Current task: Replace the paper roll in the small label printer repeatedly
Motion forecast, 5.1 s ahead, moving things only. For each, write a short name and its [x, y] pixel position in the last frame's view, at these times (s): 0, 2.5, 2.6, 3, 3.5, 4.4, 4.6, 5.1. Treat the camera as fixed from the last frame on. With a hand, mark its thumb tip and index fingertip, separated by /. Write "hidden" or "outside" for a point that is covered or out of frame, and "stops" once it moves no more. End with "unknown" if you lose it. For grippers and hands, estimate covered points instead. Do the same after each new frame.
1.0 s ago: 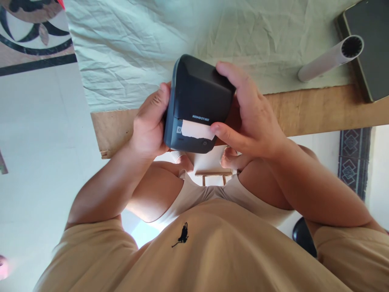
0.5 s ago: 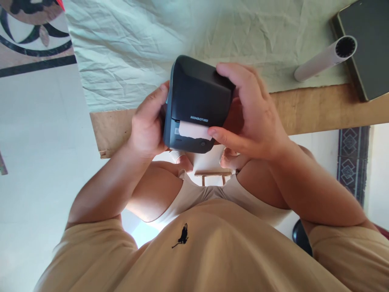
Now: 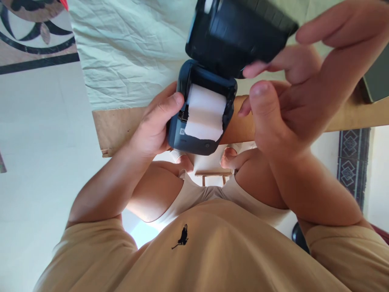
black label printer: [202, 109] [202, 112] [202, 112] [202, 113] [197, 119] [200, 114] [201, 114] [204, 110]
thick white paper roll: [206, 107] [260, 78] stops
thin white paper roll: hidden [310, 63] [297, 66] [292, 66] [222, 102] [203, 100] [204, 106] [206, 113]
left hand: [184, 86]/[204, 85] [186, 86]/[203, 88] [185, 87]/[202, 89] [186, 85]/[203, 90] [183, 94]/[198, 95] [186, 97]/[202, 96] [185, 98]/[199, 97] [193, 126]/[194, 66]
right hand: [259, 88]/[275, 57] [290, 88]/[328, 18] [283, 91]/[311, 27] [281, 88]/[284, 46] [227, 114]/[220, 101] [223, 97]/[213, 100] [226, 108]/[216, 107] [213, 135]/[215, 123]

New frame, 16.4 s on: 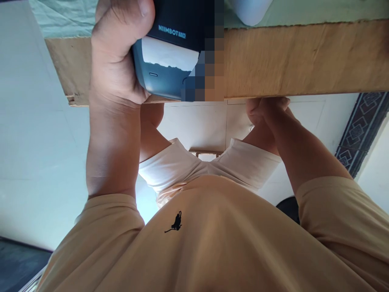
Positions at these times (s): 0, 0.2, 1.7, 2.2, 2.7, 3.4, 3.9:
black label printer: [176, 41] hidden [175, 33] [177, 24] [180, 15] [179, 3] outside
thick white paper roll: [250, 10] [250, 10] [250, 10] [250, 10] [250, 10] [261, 3] outside

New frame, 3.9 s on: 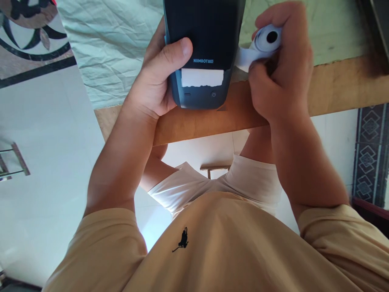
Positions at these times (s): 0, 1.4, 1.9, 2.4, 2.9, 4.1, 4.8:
black label printer: [202, 49] [204, 51] [204, 52] [204, 50] [206, 51] [210, 52] [207, 51]
thick white paper roll: [263, 45] [258, 50] [259, 49] [258, 56] [266, 47] [257, 65] [286, 40]
left hand: [187, 40]/[198, 14] [191, 40]/[203, 17] [190, 39]/[204, 21] [188, 40]/[202, 13] [182, 31]/[203, 9] [187, 29]/[197, 23] [160, 2]/[184, 19]
right hand: [263, 70]/[251, 30] [256, 73]/[248, 39] [257, 71]/[248, 41] [257, 77]/[246, 55] [256, 70]/[256, 33] [244, 81]/[245, 64] [260, 52]/[274, 20]

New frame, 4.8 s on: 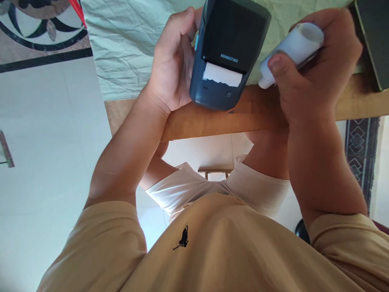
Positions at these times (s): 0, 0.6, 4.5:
thick white paper roll: [292, 54] [283, 51] hidden
left hand: [192, 6]/[215, 23] [192, 3]/[219, 18] [208, 22]/[235, 26]
right hand: [273, 60]/[287, 34] [261, 76]/[286, 12] unknown

